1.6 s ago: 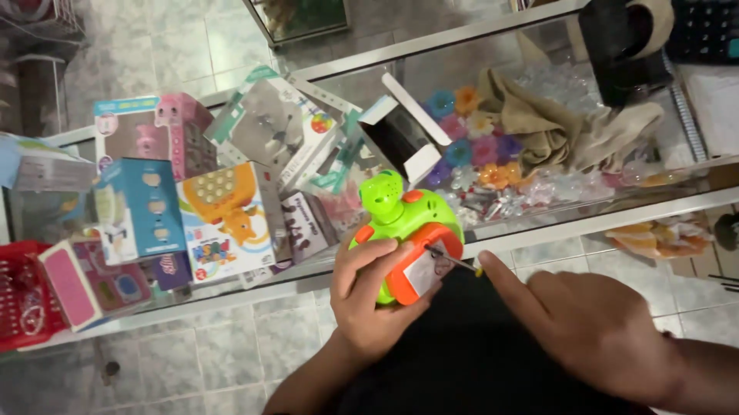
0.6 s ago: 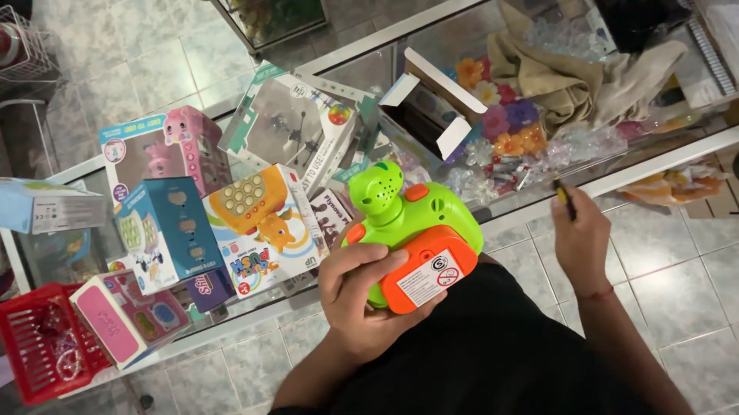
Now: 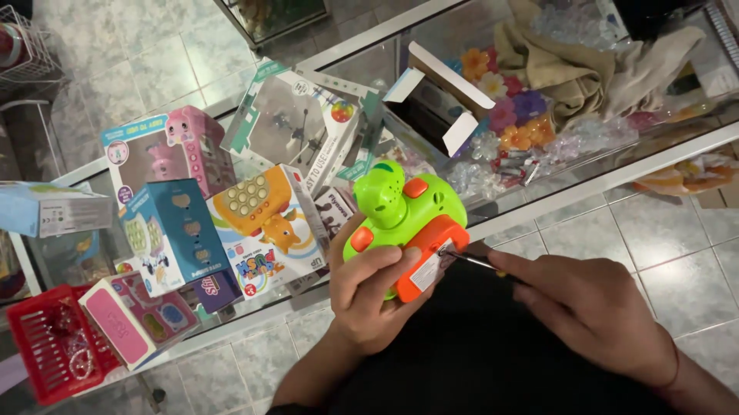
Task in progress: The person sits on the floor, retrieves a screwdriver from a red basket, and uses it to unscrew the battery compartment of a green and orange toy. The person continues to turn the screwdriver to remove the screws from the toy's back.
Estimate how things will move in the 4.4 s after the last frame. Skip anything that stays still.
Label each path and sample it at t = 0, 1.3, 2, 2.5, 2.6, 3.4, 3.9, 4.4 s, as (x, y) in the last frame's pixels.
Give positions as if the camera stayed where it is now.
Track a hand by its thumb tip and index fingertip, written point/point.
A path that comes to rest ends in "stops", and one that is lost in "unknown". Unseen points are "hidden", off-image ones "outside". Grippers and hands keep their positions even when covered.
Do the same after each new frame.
green and orange toy: (404, 227) (407, 217) (472, 248) (559, 266) (566, 270) (576, 280) (580, 283) (586, 282)
black and yellow screwdriver: (500, 272) (484, 252) (557, 284) (637, 297) (638, 298) (654, 312) (655, 315) (671, 319)
left hand: (431, 267)/(414, 254) (412, 247)/(422, 242) (480, 287)/(482, 260) (568, 307)/(569, 275) (576, 311)/(581, 280) (584, 320)/(593, 290) (596, 320)/(592, 292) (605, 323)/(604, 296)
right hand: (523, 302)/(498, 257) (513, 293)/(490, 253) (581, 320)/(565, 279) (660, 333)/(643, 298) (659, 328)/(652, 294) (665, 319)/(679, 325) (665, 328)/(675, 313) (681, 325)/(689, 320)

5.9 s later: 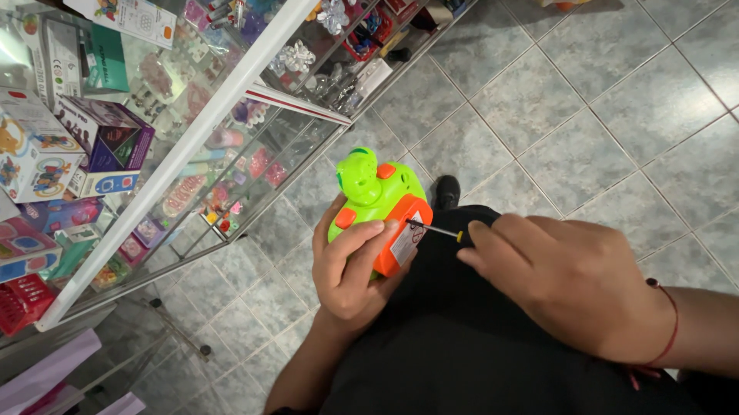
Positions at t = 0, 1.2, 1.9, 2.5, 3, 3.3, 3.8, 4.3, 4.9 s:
left hand: (415, 246)/(395, 222) (408, 243)/(380, 222) (407, 242)/(381, 222) (407, 240)/(379, 219) (409, 243)/(377, 223) (412, 250)/(381, 226) (414, 255)/(385, 230) stops
right hand: (472, 248)/(480, 229) (475, 238)/(489, 233) (470, 232)/(486, 235) (467, 231)/(483, 233) (471, 235)/(479, 229) (470, 238)/(478, 230) (488, 239)/(490, 238) (500, 214)/(493, 227) (487, 239)/(491, 225)

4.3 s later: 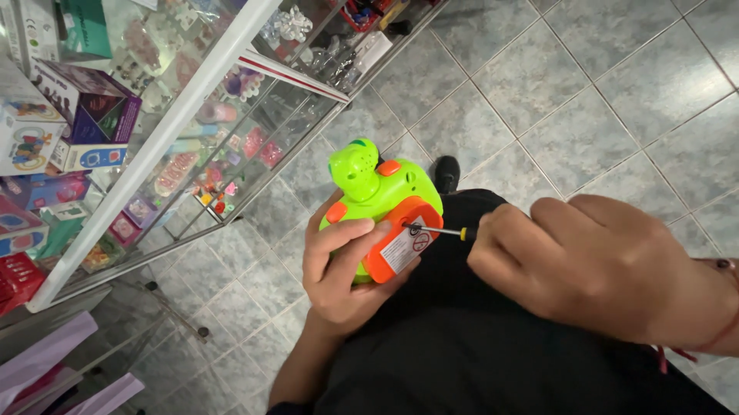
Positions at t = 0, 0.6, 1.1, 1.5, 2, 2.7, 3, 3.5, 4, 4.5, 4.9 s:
green and orange toy: (382, 210) (377, 206) (383, 205) (380, 205) (376, 204) (374, 209) (376, 211) (383, 217) (366, 216) (352, 209) (343, 212)
black and yellow screwdriver: (465, 234) (471, 235) (469, 231) (462, 231) (461, 228) (459, 233) (458, 235) (450, 240) (446, 232) (434, 234) (437, 241)
left hand: (414, 252)/(384, 229) (414, 250)/(385, 227) (417, 251)/(380, 221) (417, 249)/(380, 218) (415, 247)/(380, 222) (414, 250)/(387, 229) (415, 251)/(390, 231) (410, 272)/(397, 233) (401, 265)/(382, 228) (395, 247)/(367, 220) (392, 240)/(348, 227)
right hand: (508, 210)/(501, 224) (493, 236)/(498, 222) (490, 239)/(494, 222) (496, 229)/(477, 224) (469, 228)/(501, 206) (463, 234)/(488, 219) (463, 241)/(483, 218) (474, 239)/(488, 219) (446, 229)/(499, 210) (440, 220)/(463, 216) (451, 231)/(457, 228)

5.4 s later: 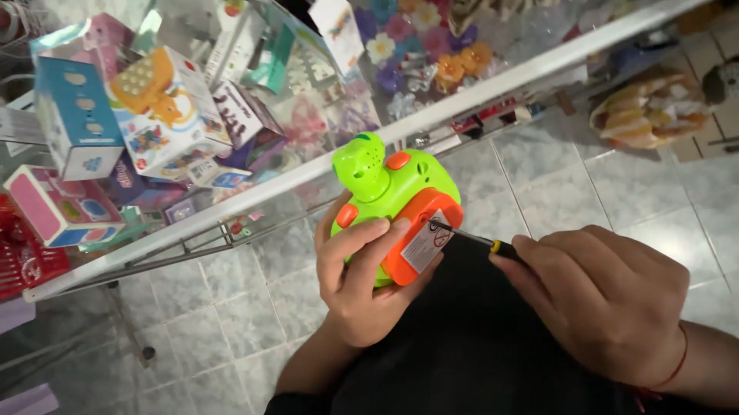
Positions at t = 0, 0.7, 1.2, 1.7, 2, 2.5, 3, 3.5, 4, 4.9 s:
black and yellow screwdriver: (497, 247) (479, 245) (482, 245) (480, 247) (480, 246) (487, 248) (482, 244) (480, 243) stops
left hand: (434, 244)/(403, 224) (423, 245)/(395, 223) (426, 251)/(400, 224) (424, 255)/(398, 227) stops
right hand: (505, 247)/(521, 248) (489, 253)/(502, 249) (495, 259)/(506, 251) (497, 280)/(502, 246) (525, 288)/(493, 249) (506, 285)/(506, 244) (502, 277)/(501, 239) (500, 271)/(503, 239) (502, 267)/(506, 239) (503, 271)/(490, 237)

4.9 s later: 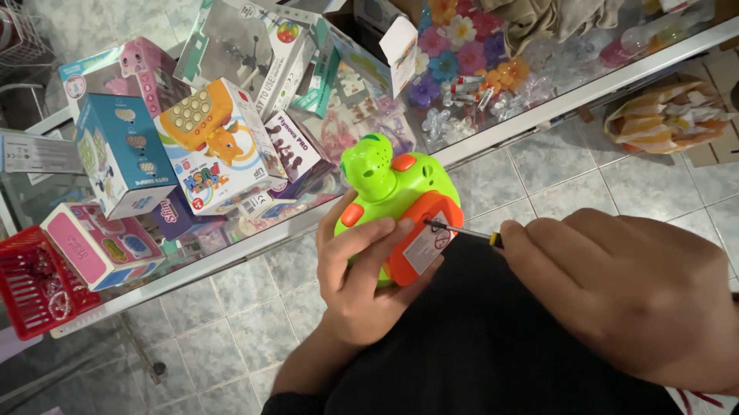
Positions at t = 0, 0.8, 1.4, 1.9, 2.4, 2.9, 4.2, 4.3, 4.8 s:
green and orange toy: (400, 207) (403, 213) (401, 212) (396, 207) (396, 207) (397, 205) (454, 152) (460, 147) (474, 138)
black and yellow screwdriver: (494, 239) (496, 245) (496, 251) (509, 243) (492, 236) (493, 234) (560, 139) (569, 130) (576, 113)
left hand: (435, 252)/(407, 227) (435, 260)/(419, 234) (435, 261)/(415, 233) (435, 251)/(402, 228) (433, 249)/(401, 225) (435, 248)/(404, 222) (497, 190)/(466, 157) (504, 185)/(475, 152) (520, 178)/(494, 137)
right hand: (525, 265)/(510, 232) (526, 271)/(509, 239) (533, 235)/(525, 253) (535, 294)/(522, 245) (506, 253)/(515, 232) (508, 250)/(511, 231) (578, 158)/(578, 115) (589, 146)/(582, 104) (607, 119)/(586, 91)

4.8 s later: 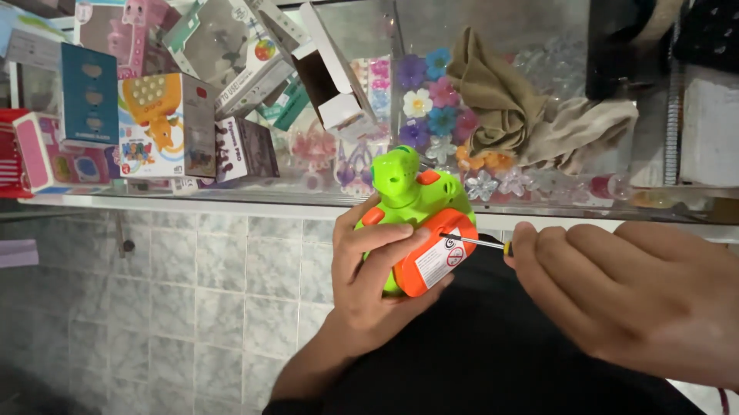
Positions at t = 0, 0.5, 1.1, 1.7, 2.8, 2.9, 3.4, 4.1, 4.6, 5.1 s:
green and orange toy: (418, 220) (422, 219) (426, 205) (432, 206) (421, 197) (422, 198) (425, 199) (427, 200) (429, 209) (427, 207)
black and yellow screwdriver: (508, 248) (511, 241) (526, 233) (520, 237) (523, 227) (516, 227) (518, 226) (522, 224) (529, 234) (519, 234)
left hand: (446, 272)/(425, 233) (450, 272)/(434, 232) (454, 255)/(432, 225) (456, 259)/(443, 226) (450, 249)/(425, 215) (451, 249)/(426, 217) (455, 250)/(430, 217) (456, 255)/(432, 217) (459, 266)/(436, 232) (458, 266)/(436, 233)
right hand: (532, 267)/(525, 234) (561, 227)/(523, 225) (543, 269)/(546, 224) (564, 252)/(533, 214) (550, 262)/(525, 214) (548, 266)/(522, 212) (543, 263)/(524, 218) (548, 244)/(521, 194) (586, 286)/(532, 215) (594, 224)/(525, 203)

